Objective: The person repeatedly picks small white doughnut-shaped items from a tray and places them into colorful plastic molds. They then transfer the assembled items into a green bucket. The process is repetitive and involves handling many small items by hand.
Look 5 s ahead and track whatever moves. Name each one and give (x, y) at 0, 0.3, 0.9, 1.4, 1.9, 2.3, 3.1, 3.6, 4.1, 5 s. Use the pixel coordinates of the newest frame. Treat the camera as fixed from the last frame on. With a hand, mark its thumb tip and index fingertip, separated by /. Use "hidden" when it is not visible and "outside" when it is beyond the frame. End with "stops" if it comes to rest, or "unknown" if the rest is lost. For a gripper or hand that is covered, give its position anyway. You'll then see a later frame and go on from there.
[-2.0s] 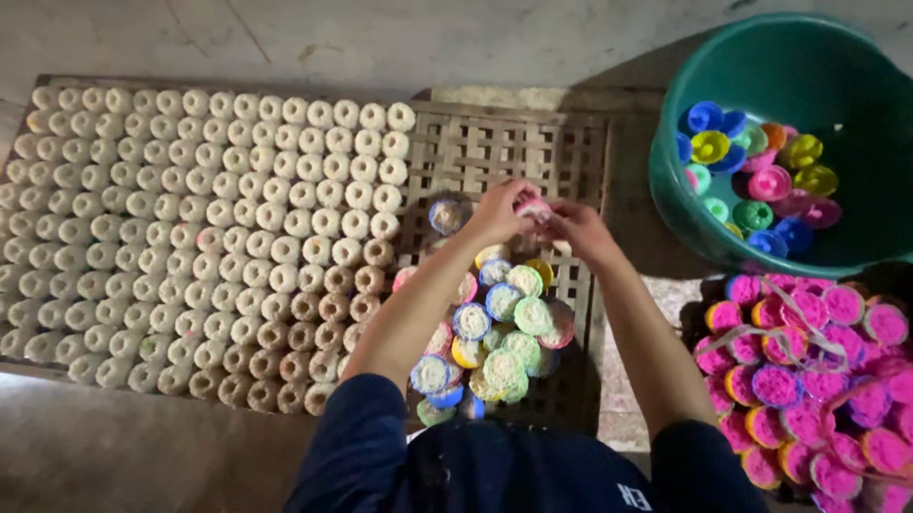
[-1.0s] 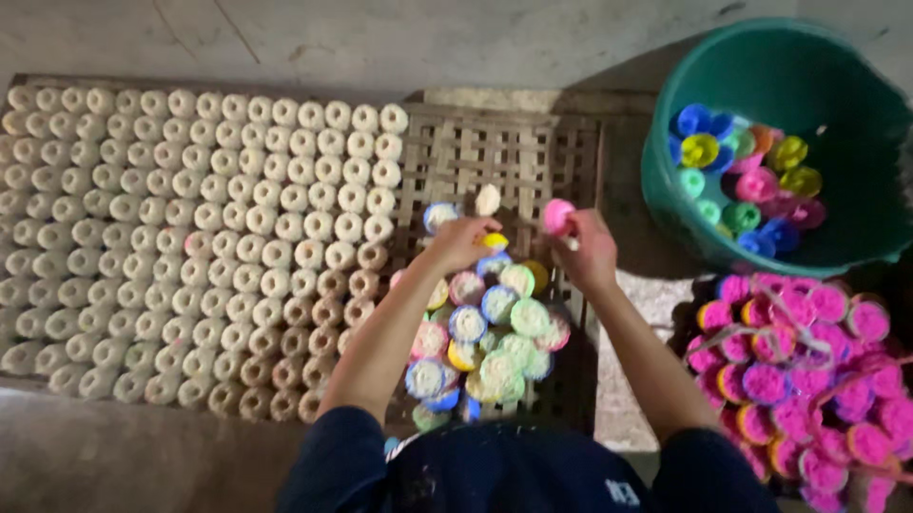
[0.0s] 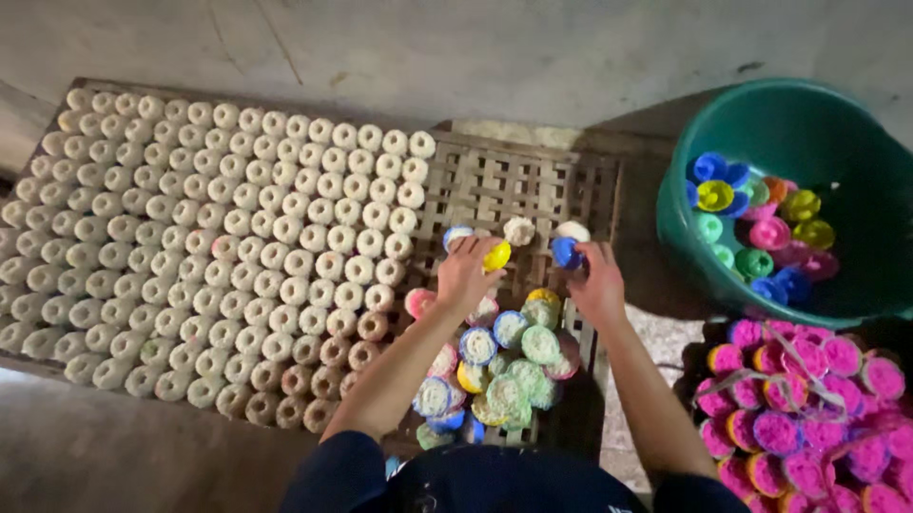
yellow plastic mold: (496, 256) (497, 254) (746, 215) hidden hidden hidden hidden hidden hidden hidden
blue plastic mold: (566, 254) (559, 252) (769, 219) hidden hidden hidden hidden hidden hidden hidden
blue plastic mold: (458, 238) (458, 238) (471, 238) (491, 255) (499, 222) (487, 217) (490, 256) (494, 289) (497, 287) (501, 272)
yellow plastic mold: (542, 302) (542, 302) (542, 302) (544, 290) (555, 260) (604, 237) (567, 252) (523, 283) (518, 285) (527, 278)
left hand: (504, 270)/(501, 238) (510, 269)/(497, 236) (483, 241)/(478, 209) (492, 262)/(492, 235) (512, 239)/(499, 202) (503, 230)/(487, 197) (491, 260)/(498, 239) (500, 280)/(509, 268) (507, 289)/(516, 266) (524, 287)/(525, 264)
right hand: (563, 265)/(576, 241) (552, 272)/(569, 253) (730, 230)/(791, 207) (566, 308)/(549, 286) (556, 276)/(568, 258) (580, 265)/(598, 256) (571, 279)/(579, 270) (543, 283)/(547, 280) (527, 301)/(530, 286) (548, 284)/(552, 276)

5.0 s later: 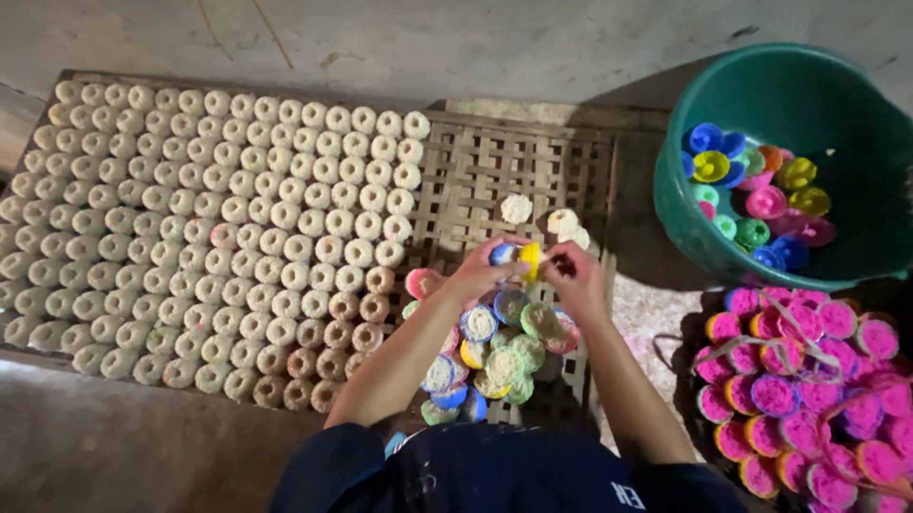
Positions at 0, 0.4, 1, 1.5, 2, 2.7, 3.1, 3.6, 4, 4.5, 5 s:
blue plastic mold: (502, 256) (500, 258) (517, 255) (532, 251) hidden hidden hidden hidden hidden hidden hidden
yellow plastic mold: (529, 261) (527, 257) (544, 250) (554, 256) (736, 227) hidden hidden hidden hidden hidden hidden
green plastic mold: hidden hidden hidden hidden (538, 286) (519, 264) (481, 244) (438, 259) (453, 297) (427, 254) (415, 279)
pink plastic mold: (422, 282) (422, 282) (422, 282) (422, 282) (422, 282) (422, 282) (422, 282) (445, 286) (465, 289) (447, 258) (420, 269)
left hand: (527, 269)/(527, 247) (520, 254)/(522, 239) (517, 239)/(529, 239) (523, 212)/(546, 223) (519, 279)/(549, 275) (528, 285)/(542, 240) (491, 263)/(494, 234) (448, 271)/(439, 249) (451, 278)/(472, 271) (431, 250)/(437, 244) (406, 256)/(405, 252)
right hand: (550, 266)/(554, 258) (556, 270)/(579, 234) (523, 277)/(527, 262) (530, 268)/(544, 224) (705, 207)/(763, 182) (535, 281)/(536, 261) (539, 246)/(541, 240) (482, 276)/(481, 256) (479, 275)/(475, 262) (506, 253)/(512, 241) (447, 286)/(447, 259)

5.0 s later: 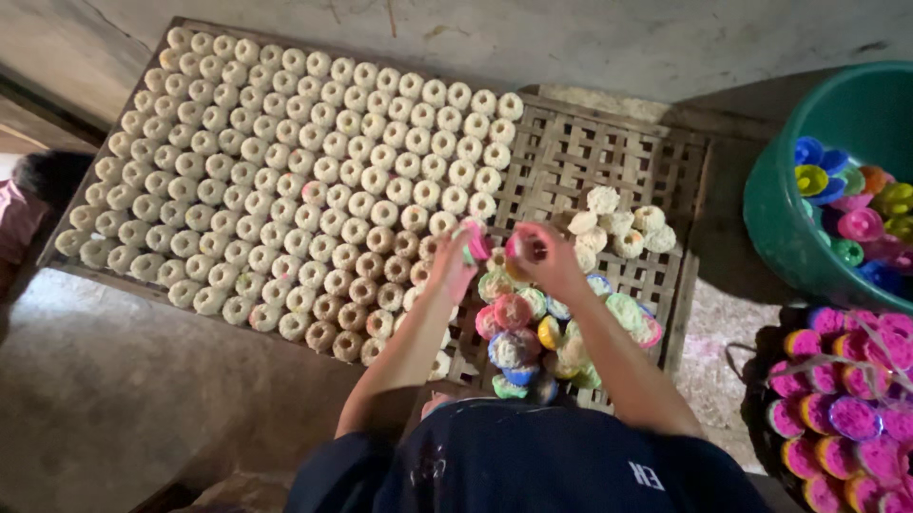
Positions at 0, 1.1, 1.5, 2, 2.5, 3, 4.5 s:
green plastic mold: (468, 252) (525, 239) (527, 243) (508, 239) (515, 244) stops
pink plastic mold: (478, 242) hidden hidden (522, 238) hidden hidden (531, 247)
yellow plastic mold: hidden (550, 248) (540, 244) (528, 239) (532, 246) stops
pink plastic mold: (515, 248) (588, 228) (550, 243) (534, 240) (560, 272) (552, 259) (549, 248)
blue plastic mold: hidden (583, 290) (583, 290) (583, 290) (582, 269) (635, 257) (560, 250)
left hand: (468, 227)/(464, 223) (548, 243)/(546, 225) (545, 242)/(561, 234) (538, 252)/(519, 222) (545, 261)/(552, 250) (543, 254)/(540, 234) (549, 257)/(538, 234)
right hand: (506, 260)/(510, 234) (583, 242)/(594, 205) (558, 272)/(565, 245) (594, 265)/(601, 236) (569, 290)/(584, 238) (613, 275)/(629, 234) (567, 264)/(571, 251)

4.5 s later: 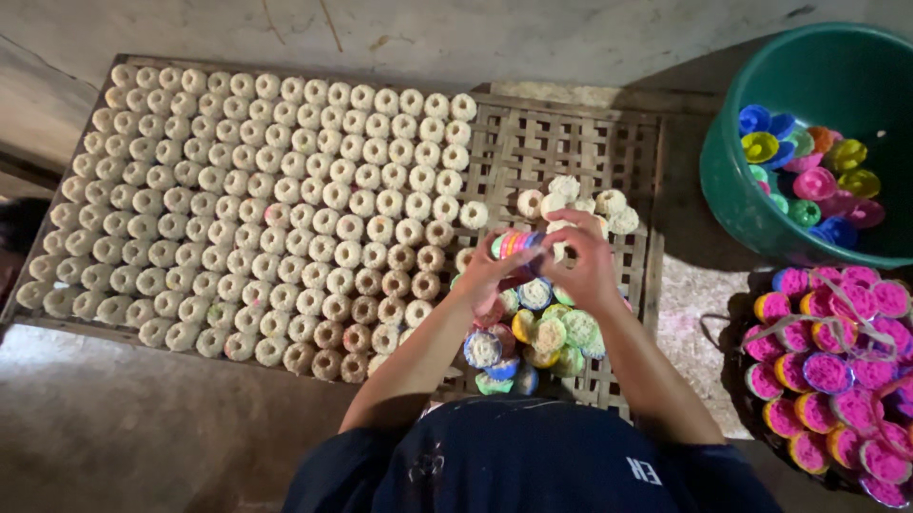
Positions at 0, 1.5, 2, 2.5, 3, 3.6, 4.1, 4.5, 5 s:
green plastic mold: (498, 247) (498, 253) (499, 253) (471, 239) hidden hidden (565, 226) hidden hidden
pink plastic mold: (508, 245) (506, 251) (508, 252) (482, 238) (487, 238) (494, 239) (583, 229) hidden hidden
yellow plastic mold: (516, 245) (512, 251) (513, 252) (489, 238) (502, 255) (501, 240) (592, 235) hidden hidden
pink plastic mold: (526, 244) (518, 250) (519, 252) (495, 240) (501, 241) (508, 242) (598, 241) hidden hidden
blue plastic mold: (536, 245) (523, 250) (525, 252) (502, 241) (508, 242) (515, 243) (604, 247) hidden hidden
green plastic mold: (565, 295) hidden (535, 252) (516, 247) (520, 246) (525, 244) (615, 250) hidden hidden
blue plastic mold: (534, 294) (534, 294) (534, 294) (537, 288) (532, 261) (534, 248) (619, 259) hidden hidden
white ring-shaped cake: (474, 215) (474, 215) (474, 215) (474, 215) (474, 215) (474, 215) (474, 215) (485, 205) (496, 174)
left hand: (527, 253)/(515, 230) (530, 262)/(518, 235) (526, 262)/(518, 243) (505, 241)/(484, 228) (514, 259)/(505, 244) (524, 253)/(490, 227) (596, 280)/(560, 190) (489, 202)/(490, 182) (491, 173)/(489, 158)
right hand: (545, 258)/(548, 245) (545, 272)/(548, 256) (543, 278)/(544, 264) (548, 289)/(552, 254) (531, 289)/(541, 240) (564, 252)/(571, 242) (627, 250)/(615, 204) (810, 166)/(885, 138) (535, 188)/(535, 176)

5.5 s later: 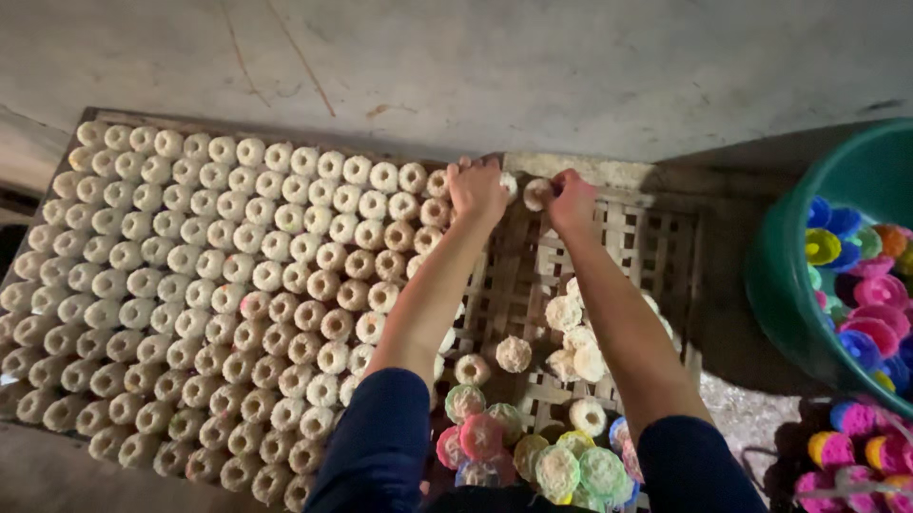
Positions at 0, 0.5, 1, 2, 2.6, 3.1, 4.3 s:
white ring-shaped cake: hidden hidden (574, 254) (573, 180) stops
white ring-shaped cake: hidden hidden (615, 239) (601, 184) (607, 189) stops
white ring-shaped cake: hidden hidden hidden hidden (605, 291) (622, 205) (637, 188)
white ring-shaped cake: hidden hidden hidden hidden (634, 285) (654, 199) (669, 196)
left hand: (500, 188)/(489, 171) (519, 201)/(519, 197) (565, 268)/(562, 246) (570, 181)/(561, 165) (602, 308)/(601, 273) (619, 206)/(624, 184) (617, 199)/(634, 189)
right hand: (539, 191)/(556, 183) (559, 213)/(562, 210) (614, 239)/(626, 221) (596, 184)/(613, 178) (635, 279)/(640, 263) (655, 199)/(670, 187) (675, 192)/(689, 181)

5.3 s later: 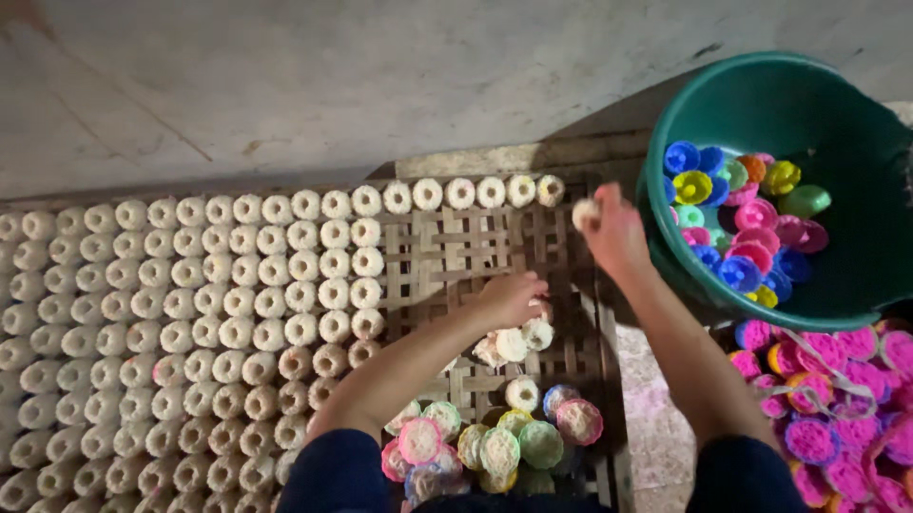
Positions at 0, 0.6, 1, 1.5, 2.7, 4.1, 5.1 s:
white ring-shaped cake: (586, 215) (578, 188) stops
white ring-shaped cake: (539, 306) (472, 257) (410, 230) (411, 230) (401, 226) stops
white ring-shaped cake: hidden (502, 323) (506, 322) (447, 244) (430, 225) stops
white ring-shaped cake: hidden hidden hidden hidden (525, 282) (488, 226) (487, 220)
white ring-shaped cake: hidden (492, 352) (492, 352) (492, 352) (492, 352) (492, 352) (516, 216)
white ring-shaped cake: (442, 350) (442, 350) (442, 350) (442, 350) (442, 350) (442, 350) (456, 322)
left hand: (541, 308)/(543, 295) (475, 259)/(469, 249) (403, 230)/(389, 204) (404, 226)/(396, 218) (471, 314)/(467, 297) (463, 216)/(454, 211) (461, 336)/(456, 305)
right hand: (590, 217)/(600, 197) (544, 211)/(544, 194) (504, 328)/(503, 316) (446, 259)/(448, 246) (530, 285)/(516, 276) (485, 218)/(502, 216) (523, 213)/(534, 204)

